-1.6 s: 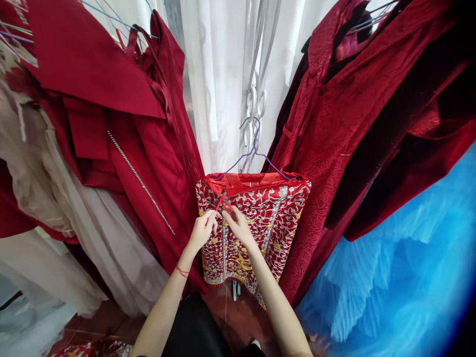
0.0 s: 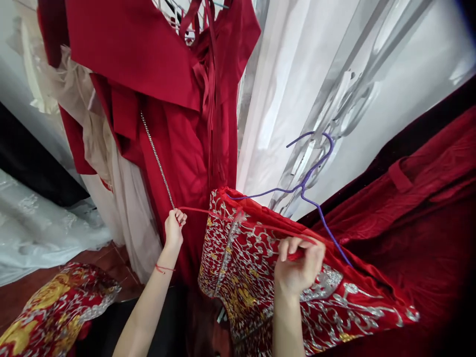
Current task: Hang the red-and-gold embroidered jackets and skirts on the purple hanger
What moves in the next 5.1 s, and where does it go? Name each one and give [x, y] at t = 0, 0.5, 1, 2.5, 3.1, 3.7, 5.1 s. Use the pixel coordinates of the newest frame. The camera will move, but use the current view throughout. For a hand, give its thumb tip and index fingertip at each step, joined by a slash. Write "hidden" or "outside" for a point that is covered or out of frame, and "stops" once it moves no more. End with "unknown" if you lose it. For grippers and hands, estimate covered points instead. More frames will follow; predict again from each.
red-and-gold embroidered skirt: [264, 278] [278, 285] [276, 282] [243, 278] [239, 284] [252, 286] [244, 291]
left hand: [177, 208]/[174, 217] [221, 211]/[218, 200] [233, 211]/[231, 213] [224, 213]/[226, 217] [221, 215]/[223, 196] [229, 217]/[235, 216] [232, 209]/[232, 213]
right hand: [315, 242]/[304, 247] [324, 262]/[295, 270] [246, 232]/[241, 234] [274, 249]/[266, 259] [254, 251]/[257, 248] [228, 228]/[233, 222] [226, 225]/[227, 236]

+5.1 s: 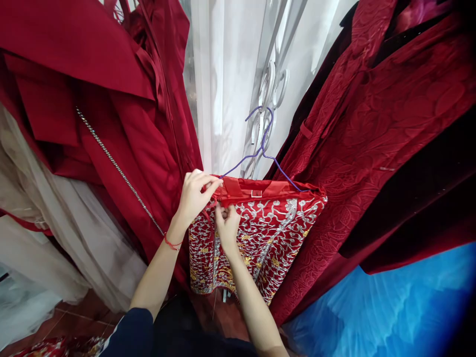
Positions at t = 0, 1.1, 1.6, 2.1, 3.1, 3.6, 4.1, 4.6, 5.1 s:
red-and-gold embroidered skirt: [251, 238] [250, 233] [254, 234] [255, 234] [244, 237] [243, 241] [244, 247] [254, 259] [255, 263]
left hand: [222, 181]/[222, 187] [226, 185]/[224, 186] [225, 185]/[218, 174] [204, 186]/[199, 173] [198, 180]/[195, 180] [191, 180]/[191, 180] unknown
right hand: [218, 201]/[221, 211] [217, 213]/[216, 217] [217, 227]/[216, 231] [218, 227]/[217, 230] [306, 182]/[323, 188] [323, 187]/[322, 190] [327, 191]/[319, 199] [312, 208]/[316, 212] [302, 233]/[306, 226]

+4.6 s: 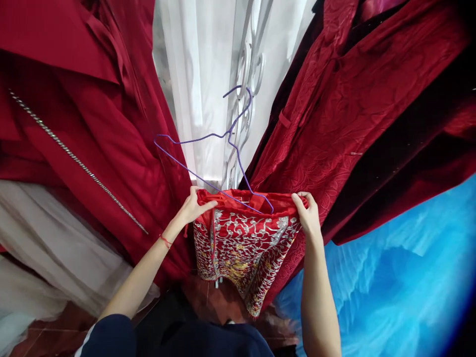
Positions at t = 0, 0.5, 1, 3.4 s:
left hand: [214, 200]/[205, 190] [210, 212]/[208, 210] [210, 216]/[199, 202] unknown
right hand: [292, 193]/[296, 197] [284, 217]/[287, 210] [269, 218]/[274, 221] unknown

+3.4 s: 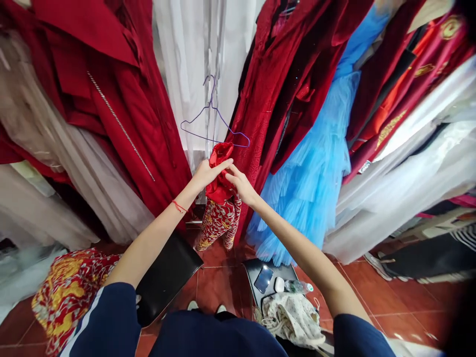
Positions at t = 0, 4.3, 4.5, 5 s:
red-and-gold embroidered skirt: [221, 203] [168, 273] stops
smartphone: [263, 280] [240, 263] [234, 263] [221, 261]
right hand: [224, 172]/[217, 168] [238, 272]/[242, 260] [233, 274]/[237, 259] [218, 275]/[227, 256]

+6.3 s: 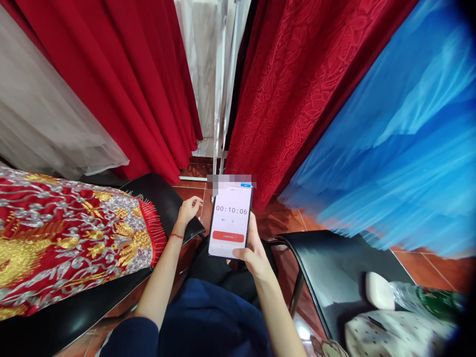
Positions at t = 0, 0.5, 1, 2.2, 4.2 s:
smartphone: [231, 218] [231, 218] [201, 207] [148, 220] [148, 220]
right hand: [233, 249]/[241, 204] [233, 240]/[239, 204] [205, 212]/[205, 199] [42, 153]/[81, 169] unknown

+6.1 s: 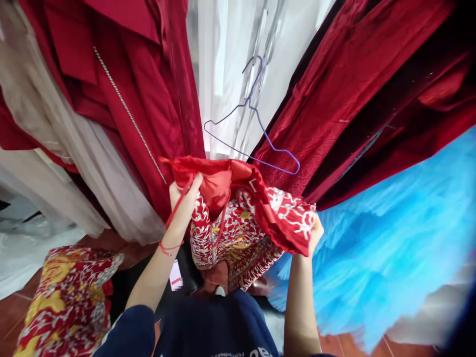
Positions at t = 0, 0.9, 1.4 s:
red-and-gold embroidered skirt: [238, 218] [235, 222] [225, 202]
left hand: [200, 175]/[195, 178] [229, 187]/[226, 185] [196, 165]/[194, 167]
right hand: [293, 214]/[279, 210] [255, 215]/[261, 206] [271, 207]/[272, 207]

